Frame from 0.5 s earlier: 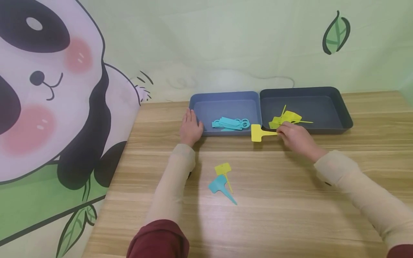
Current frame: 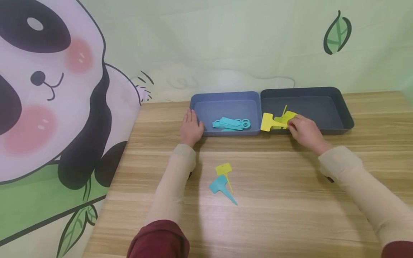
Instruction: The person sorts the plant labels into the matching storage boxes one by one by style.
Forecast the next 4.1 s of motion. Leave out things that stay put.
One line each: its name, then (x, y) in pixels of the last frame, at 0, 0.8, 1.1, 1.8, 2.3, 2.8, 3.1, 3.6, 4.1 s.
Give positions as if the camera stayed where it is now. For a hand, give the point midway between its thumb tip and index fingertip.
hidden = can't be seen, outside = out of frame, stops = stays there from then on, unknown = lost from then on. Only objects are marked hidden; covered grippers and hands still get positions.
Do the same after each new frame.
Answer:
yellow T-shaped plant label with tapered stake: (270, 123) (274, 112) (273, 116) stops
right hand: (279, 127) (281, 121) (282, 121) (286, 119) (288, 112) (259, 134) (246, 151) (226, 168) (219, 182)

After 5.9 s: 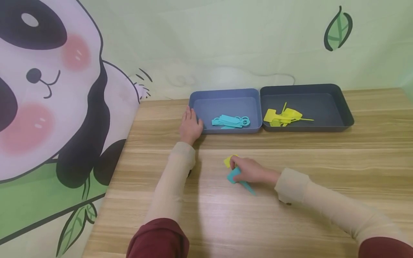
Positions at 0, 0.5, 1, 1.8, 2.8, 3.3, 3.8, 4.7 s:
teal T-shaped plant label: (238, 178) (241, 175) (248, 165) (264, 132) (292, 113) (293, 116) (282, 114) (282, 114)
right hand: (229, 171) (233, 164) (242, 153) (262, 125) (291, 111) (290, 115) (294, 107) (286, 104)

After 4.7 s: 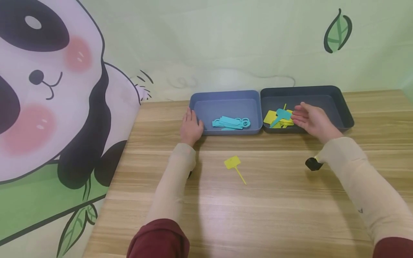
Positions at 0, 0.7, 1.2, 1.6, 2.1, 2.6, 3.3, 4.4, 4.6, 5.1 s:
yellow plant label with thin stem: (234, 166) (234, 166) (234, 166) (234, 166) (234, 166) (234, 165) (236, 163) (241, 158) (243, 154) (253, 140)
right hand: (286, 105) (258, 118) (243, 135) (233, 146) (227, 157) (229, 159) (231, 159) (240, 150) (243, 146) (254, 133)

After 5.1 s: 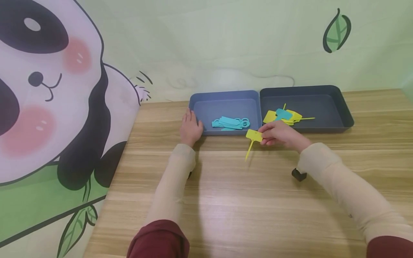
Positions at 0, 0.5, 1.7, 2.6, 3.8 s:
yellow plant label with thin stem: (253, 140) (269, 123) (290, 112) (289, 117) (287, 120)
right hand: (253, 134) (268, 121) (288, 113) (289, 117) (295, 121)

